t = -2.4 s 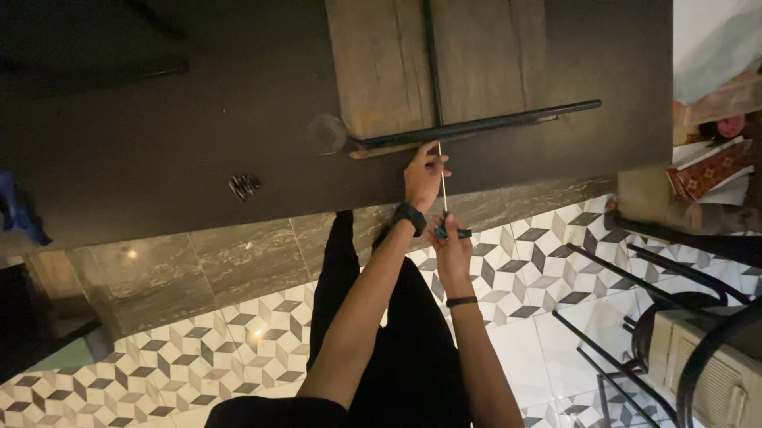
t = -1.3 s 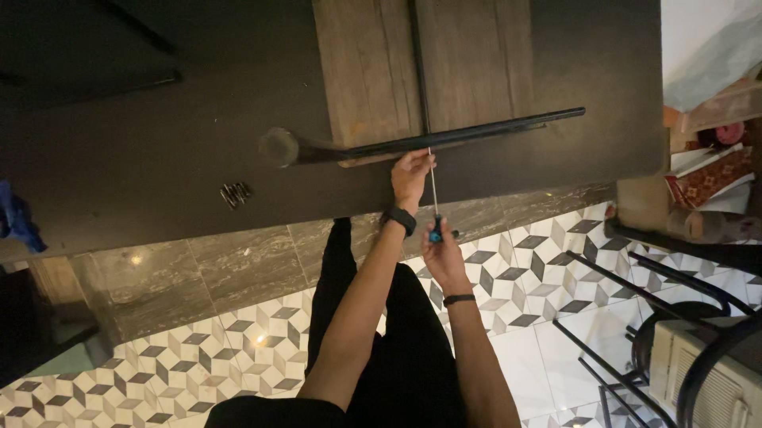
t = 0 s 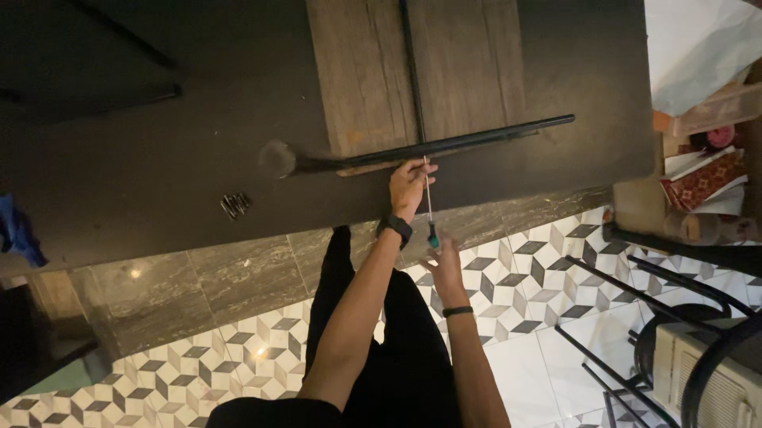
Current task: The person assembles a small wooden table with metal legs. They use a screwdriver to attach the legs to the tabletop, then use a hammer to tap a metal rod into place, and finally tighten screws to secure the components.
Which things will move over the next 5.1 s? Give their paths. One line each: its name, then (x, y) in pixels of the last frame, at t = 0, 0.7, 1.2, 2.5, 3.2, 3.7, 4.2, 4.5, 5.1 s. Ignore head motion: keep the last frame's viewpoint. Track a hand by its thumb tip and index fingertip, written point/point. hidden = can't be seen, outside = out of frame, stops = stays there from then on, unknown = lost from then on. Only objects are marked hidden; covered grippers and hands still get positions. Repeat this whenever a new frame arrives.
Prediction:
left hand: (426, 165)/(428, 161) (427, 176)/(424, 176) (423, 175)/(429, 175) (421, 136)/(410, 145) stops
right hand: (445, 234)/(440, 231) (432, 243)/(441, 228) (458, 241)/(434, 242) (426, 248)/(427, 238) (433, 249)/(467, 236) (441, 245)/(439, 230) (428, 246)/(433, 236) (427, 245)/(432, 242) (445, 241)/(434, 232)

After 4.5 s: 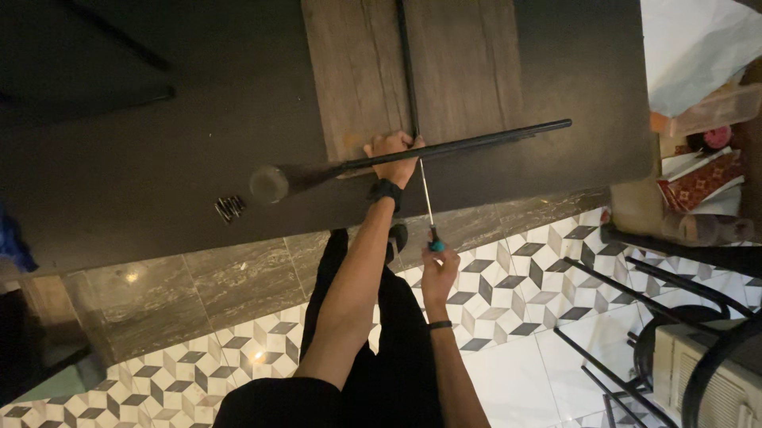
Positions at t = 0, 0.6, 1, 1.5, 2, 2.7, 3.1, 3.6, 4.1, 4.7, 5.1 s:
right hand: (426, 248)/(432, 245) (444, 244)/(434, 235) (436, 245)/(443, 234) (453, 247)/(442, 228) (433, 251)/(440, 239) (440, 248)/(450, 239) (460, 251)/(443, 238) (436, 247)/(444, 239) (437, 247)/(472, 243) (446, 249)/(448, 233) (429, 250)/(442, 235)

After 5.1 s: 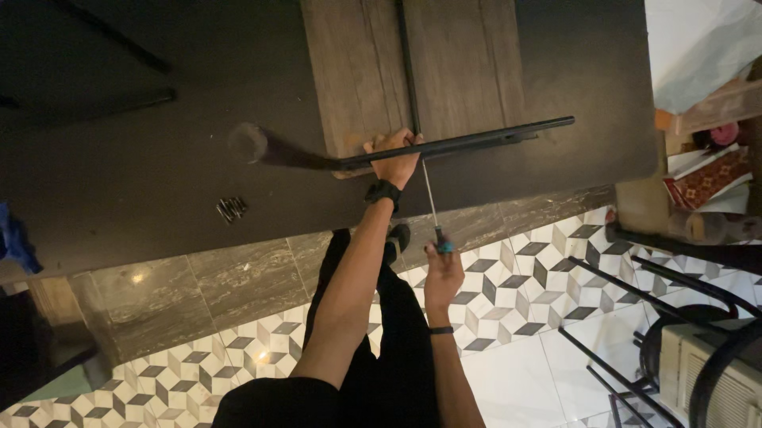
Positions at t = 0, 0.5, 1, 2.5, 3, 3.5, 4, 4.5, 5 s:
left hand: (421, 138)/(413, 145) (422, 140)/(412, 148) (419, 164)/(412, 151) stops
right hand: (429, 249)/(442, 234) (433, 252)/(443, 235) (442, 246)/(472, 238) (441, 248)/(450, 239) (441, 250)/(466, 236) (440, 248)/(449, 239) (445, 252)/(465, 234) (441, 252)/(451, 240) (440, 251)/(472, 240)

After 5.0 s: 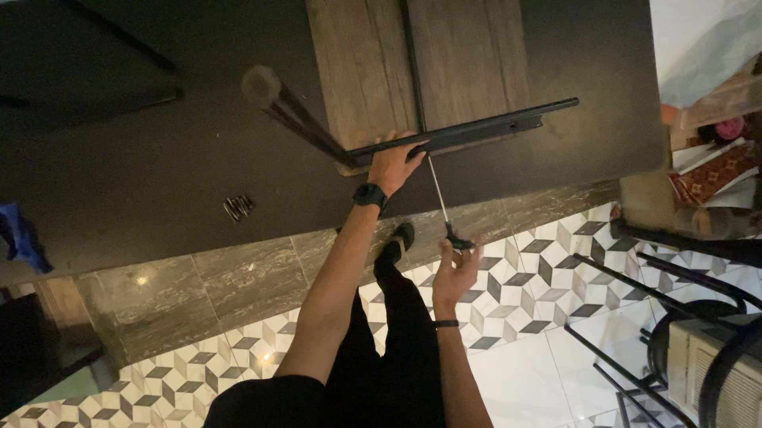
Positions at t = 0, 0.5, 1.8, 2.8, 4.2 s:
right hand: (445, 242)/(477, 231) (447, 244)/(458, 231) (449, 238)/(461, 230) (446, 245)/(455, 236) (442, 245)/(474, 235)

